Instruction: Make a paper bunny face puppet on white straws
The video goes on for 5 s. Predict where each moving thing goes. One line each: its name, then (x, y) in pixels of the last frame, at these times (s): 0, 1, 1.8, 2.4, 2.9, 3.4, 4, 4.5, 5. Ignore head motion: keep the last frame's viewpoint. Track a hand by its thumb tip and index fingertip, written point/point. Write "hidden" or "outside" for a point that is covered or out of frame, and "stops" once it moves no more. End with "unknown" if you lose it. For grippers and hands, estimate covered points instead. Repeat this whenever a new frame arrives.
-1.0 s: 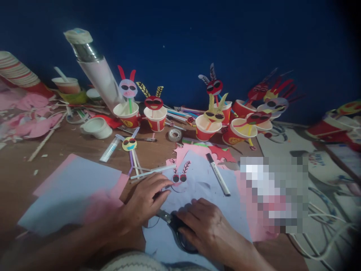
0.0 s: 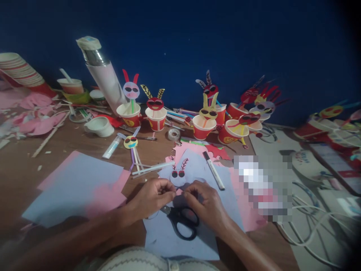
white glue stick: (113, 147) (113, 147) (113, 147) (113, 147) (113, 147) (113, 147) (113, 144) (153, 173) (185, 193)
small pink paper mouth cutout: (179, 192) (179, 183) (181, 183) (181, 183) (181, 183) (181, 183) (181, 183) (181, 183) hidden
left hand: (176, 193)/(174, 196) (173, 193)/(180, 188) (172, 192)/(181, 185) (171, 193)/(183, 184) (171, 193)/(182, 184) (172, 195)/(180, 186) (113, 149)/(109, 147) (149, 183)/(154, 173) (177, 204)/(184, 188)
right hand: (187, 191)/(187, 198) (194, 181)/(192, 183) unknown

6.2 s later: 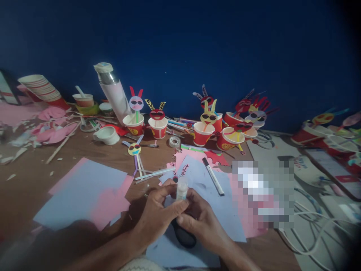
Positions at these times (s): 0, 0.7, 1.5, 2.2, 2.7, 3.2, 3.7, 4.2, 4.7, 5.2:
white glue stick: (182, 193) (181, 195) (182, 196) (179, 194) (179, 193) (179, 196) (180, 197) (228, 184) (196, 192) (187, 187)
left hand: (184, 201)/(185, 197) (168, 185)/(170, 182) (183, 197)/(186, 193) (178, 194)/(182, 189) (178, 194)/(183, 189) (178, 196)/(184, 189) (180, 200)/(185, 193) (172, 202)/(180, 197) (166, 202)/(178, 193) (169, 203)/(177, 197)
right hand: (181, 214)/(180, 201) (194, 193)/(183, 209) (195, 190)/(188, 216) (194, 197)/(188, 208) (193, 197)/(189, 209) (195, 197)/(189, 215) (192, 202)/(186, 198) (240, 180)/(229, 181) (198, 196)/(196, 187) (185, 190)/(184, 183)

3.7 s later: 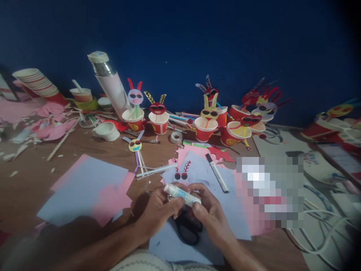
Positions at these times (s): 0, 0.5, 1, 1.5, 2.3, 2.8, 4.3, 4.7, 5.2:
white glue stick: (183, 196) (234, 182) (199, 190) (189, 184) (186, 186) (191, 182) (192, 180) (187, 179) (191, 184)
left hand: (182, 198)/(188, 191) (174, 200)/(183, 195) (168, 199)/(181, 191) (171, 200)/(179, 194) (173, 198)/(178, 195) (174, 200)/(178, 197) (172, 200)/(178, 196) (172, 200)/(176, 199) (173, 199)/(176, 199)
right hand: (195, 202)/(188, 196) (248, 178)/(236, 179) (201, 194)/(199, 184) (188, 187)/(186, 180) (184, 189)/(182, 182) (188, 184)/(188, 179) (190, 182)/(190, 177) (186, 182)/(185, 176) (188, 187)/(188, 182)

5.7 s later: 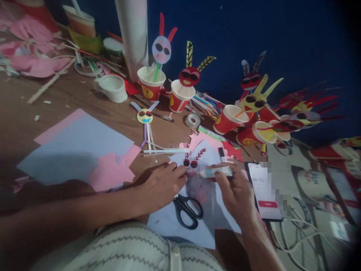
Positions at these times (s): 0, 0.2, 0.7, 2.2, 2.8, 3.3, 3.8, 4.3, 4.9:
white glue stick: (215, 172) (226, 175) (217, 219) (230, 230) (230, 227) (226, 225) (228, 224) (226, 223) (226, 221)
left hand: (176, 184)/(184, 181) (176, 184)/(183, 181) (182, 175)/(186, 176) (188, 167)/(189, 169) (187, 167)/(185, 171) (192, 172)/(194, 170) (190, 171)/(193, 170) (190, 171)/(189, 173) (190, 170)/(193, 169)
right hand: (216, 172)/(216, 168) (233, 175)/(229, 171) (223, 202)/(212, 206) (234, 214)/(224, 219) (236, 212)/(226, 217) (232, 210)/(223, 215) (232, 210)/(223, 215) (230, 208)/(222, 213) (231, 206)/(221, 212)

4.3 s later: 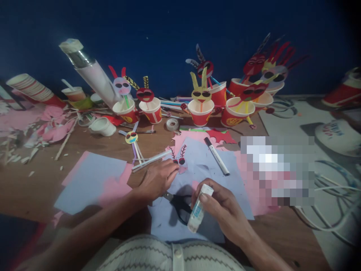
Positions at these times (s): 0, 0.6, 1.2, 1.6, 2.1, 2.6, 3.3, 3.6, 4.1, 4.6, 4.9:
white glue stick: (200, 209) (200, 207) (200, 207) (200, 207) (199, 205) (193, 191) (196, 180) (195, 175) (184, 180) (183, 179) (179, 179)
left hand: (177, 171)/(179, 173) (177, 170)/(182, 168) (176, 170)/(177, 174) (170, 169)/(173, 171) (158, 166)/(156, 171) (158, 169)/(168, 165) (170, 169)/(169, 167) (175, 179)/(178, 170) (183, 182)/(184, 175) (180, 179)/(181, 176) (179, 180)/(180, 176)
right hand: (200, 193)/(199, 201) (200, 191)/(199, 200) (200, 191)/(199, 200) (200, 191)/(200, 200) (200, 189)/(199, 199) (198, 186)/(195, 186) (206, 181)/(203, 178) (200, 182)/(198, 174) (198, 180)/(187, 196) (191, 190)/(194, 184) (195, 178)/(187, 197)

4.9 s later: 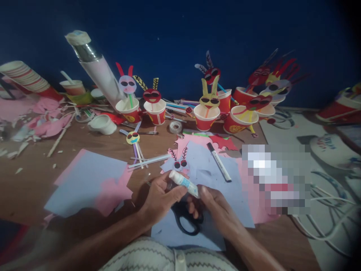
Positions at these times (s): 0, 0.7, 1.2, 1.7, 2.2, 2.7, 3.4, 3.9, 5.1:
white glue stick: (184, 184) (185, 183) (187, 184) (188, 185) (186, 187) (182, 190) (148, 136) stops
left hand: (186, 186)/(185, 181) (183, 184)/(183, 178) (183, 183)/(184, 176) (168, 166)/(175, 161) (174, 173)/(182, 167) (172, 176)/(178, 170) (155, 136)/(157, 126) (158, 137)/(153, 121) (173, 191)/(179, 192)
right hand: (202, 185)/(192, 203) (194, 195)/(194, 193) (195, 195)/(194, 190) (196, 195)/(195, 191) (194, 197)/(193, 194) (190, 204)/(189, 193) (187, 213)/(182, 205) (188, 210)/(182, 204) (197, 186)/(192, 186)

